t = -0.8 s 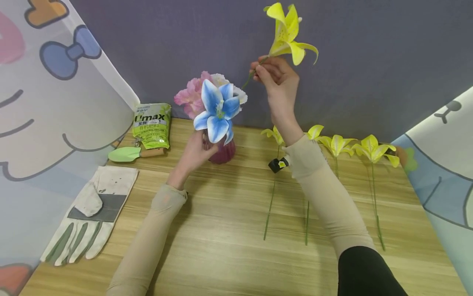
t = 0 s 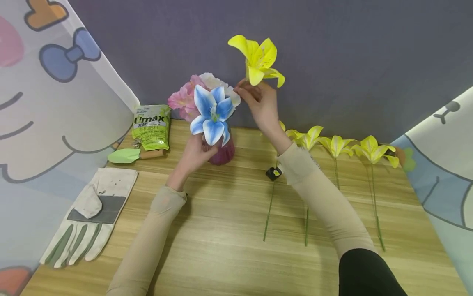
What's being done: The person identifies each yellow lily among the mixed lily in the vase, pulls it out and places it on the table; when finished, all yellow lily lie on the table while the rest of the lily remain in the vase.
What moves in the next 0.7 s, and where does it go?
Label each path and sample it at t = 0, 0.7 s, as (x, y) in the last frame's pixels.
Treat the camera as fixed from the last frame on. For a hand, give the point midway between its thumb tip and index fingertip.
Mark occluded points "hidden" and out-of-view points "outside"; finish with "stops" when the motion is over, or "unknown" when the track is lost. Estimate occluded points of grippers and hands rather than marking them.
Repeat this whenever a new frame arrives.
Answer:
yellow artificial lily: (256, 66) (241, 17)
right hand: (236, 82) (228, 37)

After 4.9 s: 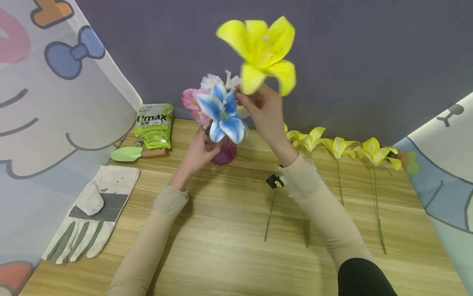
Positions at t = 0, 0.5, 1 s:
yellow artificial lily: (260, 62) (250, 30) (268, 42)
right hand: (237, 86) (236, 71) (263, 36)

